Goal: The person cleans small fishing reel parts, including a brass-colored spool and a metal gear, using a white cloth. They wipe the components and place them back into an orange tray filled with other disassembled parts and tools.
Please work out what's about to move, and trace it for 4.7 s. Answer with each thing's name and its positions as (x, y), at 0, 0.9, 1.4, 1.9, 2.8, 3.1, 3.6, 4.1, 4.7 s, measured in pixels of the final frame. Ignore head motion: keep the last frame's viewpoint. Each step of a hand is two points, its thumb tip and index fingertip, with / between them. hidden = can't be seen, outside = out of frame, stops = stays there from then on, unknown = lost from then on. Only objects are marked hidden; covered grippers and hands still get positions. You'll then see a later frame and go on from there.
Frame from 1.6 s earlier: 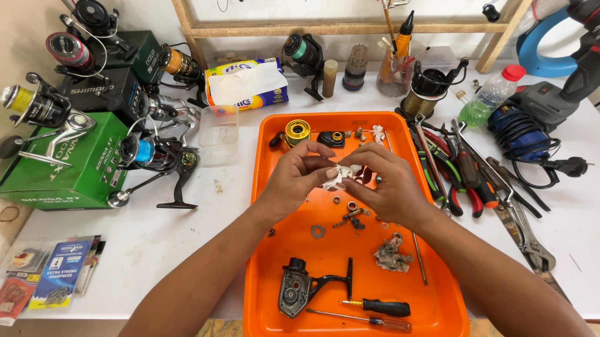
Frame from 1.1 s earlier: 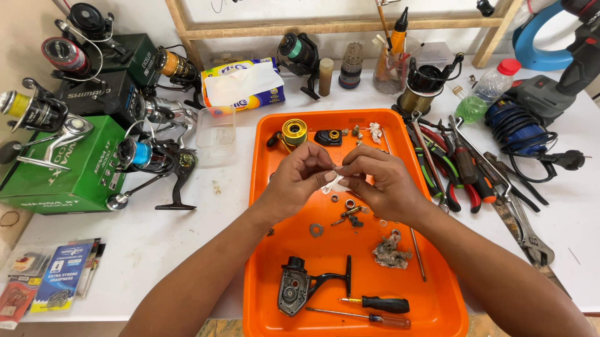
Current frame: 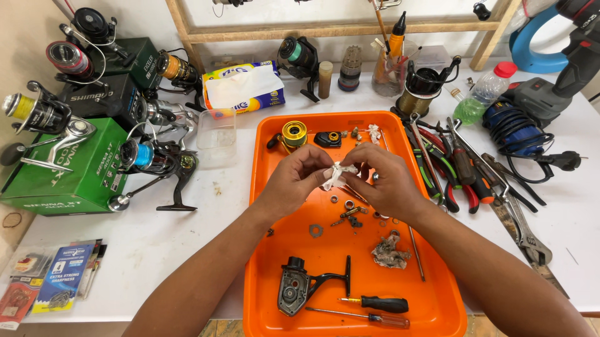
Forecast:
white tissue: (337, 175) (338, 171) (334, 175) (335, 172) (335, 172) (335, 169) (336, 161) (335, 162) (336, 181)

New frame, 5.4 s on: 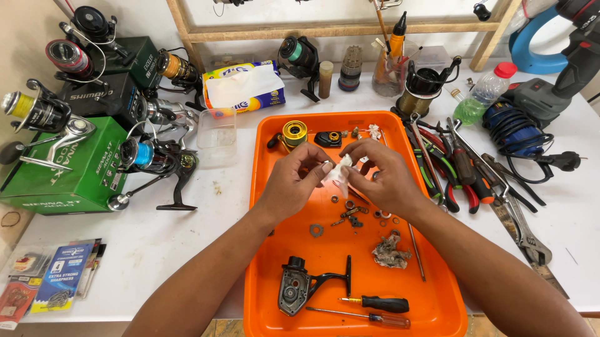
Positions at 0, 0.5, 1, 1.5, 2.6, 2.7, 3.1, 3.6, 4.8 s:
left hand: (331, 166)/(328, 161) (327, 165)/(324, 161) (324, 159)/(320, 156) (339, 175)/(333, 168) (335, 171)/(326, 166) (333, 169)/(324, 164) (334, 173)/(330, 171) (331, 169)/(324, 166) (336, 174)/(329, 167)
right hand: (343, 169)/(347, 163) (340, 175)/(334, 150) (348, 164)/(345, 157) (345, 172)/(346, 162) (339, 176)/(337, 161) (339, 174)/(338, 160) (344, 169)/(338, 163) stops

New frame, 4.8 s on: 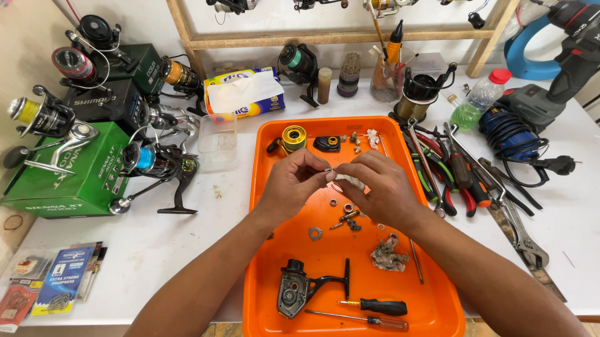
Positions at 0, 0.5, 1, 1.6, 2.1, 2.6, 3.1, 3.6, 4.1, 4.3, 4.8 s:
left hand: (335, 177)/(328, 170) (334, 173)/(334, 166) (335, 177)/(336, 166) (335, 177)/(335, 171) (335, 176)/(332, 168) (330, 173)/(330, 165) (335, 183)/(335, 177) (335, 179)/(334, 163) (333, 177)/(334, 159) (333, 178)/(332, 159) (331, 175)/(329, 155)
right hand: (339, 177)/(333, 168) (341, 171)/(342, 166) (341, 174)/(339, 168) (338, 177)/(341, 178) (340, 179)/(338, 168) (336, 177)/(338, 172) (345, 183)/(341, 178) (342, 182)/(340, 174) (341, 175)/(341, 169) (341, 176)/(339, 171) (347, 174)/(340, 163)

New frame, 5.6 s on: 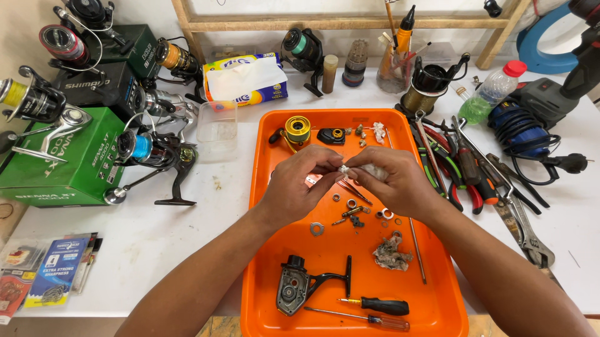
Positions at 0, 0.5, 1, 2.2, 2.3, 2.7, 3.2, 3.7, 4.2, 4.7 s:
white tissue: (367, 171) (351, 174) (369, 169) (366, 172) (367, 171) (370, 172) (367, 172) (377, 154) (380, 154) (373, 162)
tiny metal reel part: (340, 169) (341, 170) (340, 165) (343, 172) (343, 174) (343, 168) (342, 177) (330, 160) hidden hidden
left hand: (339, 172)/(340, 158) (339, 173)/(335, 162) (338, 170)/(334, 158) (341, 176)/(343, 169) (343, 178)/(344, 173) (343, 172)/(344, 172) (346, 179)/(341, 177) (332, 167)/(332, 163) (324, 177)/(324, 180) (328, 190)/(327, 190)
right hand: (351, 172)/(345, 167) (348, 172)/(345, 169) (350, 171)/(347, 160) (349, 180)/(349, 175) (346, 178)/(346, 176) (352, 172)/(349, 164) (349, 178)/(350, 177) (362, 157)/(360, 149) (370, 163)/(365, 152) (362, 166)/(357, 158)

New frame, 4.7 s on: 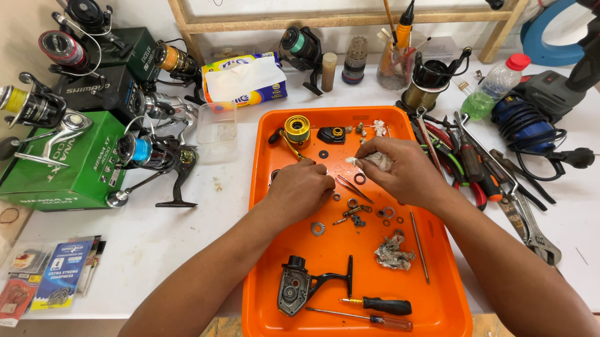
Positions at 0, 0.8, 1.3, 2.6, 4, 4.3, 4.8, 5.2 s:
white tissue: (373, 161) (381, 156) (378, 159) (354, 173) (344, 183) (347, 184) stops
left hand: (328, 189)/(327, 189) (321, 167)/(317, 164) (320, 165)/(317, 161) (332, 180)/(331, 176) (335, 177)/(334, 172) (338, 184)/(331, 177) (340, 187)/(334, 178) (334, 183)/(335, 176)
right hand: (362, 165)/(357, 157) (370, 159)/(365, 151) (366, 160)/(362, 154) (350, 182)/(345, 170) (345, 179)/(342, 175) (347, 181)/(347, 176) (344, 186)/(345, 180) (345, 188)/(343, 179)

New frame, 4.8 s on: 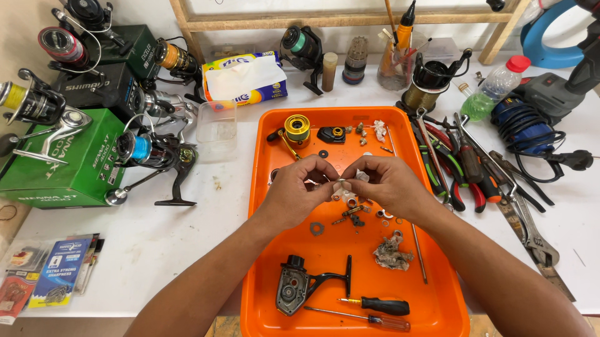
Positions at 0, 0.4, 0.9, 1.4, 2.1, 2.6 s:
white tissue: (345, 188) (344, 188) (355, 177) (349, 190) (344, 180) (339, 173)
left hand: (340, 187)/(335, 178) (334, 183)/(335, 176) (317, 200)/(316, 200) (328, 183)/(333, 161) (332, 176)/(330, 172) (325, 168)/(323, 164)
right hand: (344, 186)/(345, 180) (345, 188)/(343, 179) (365, 178)/(361, 173) (354, 186)/(351, 183) (360, 173)/(353, 167) (363, 169)/(365, 166)

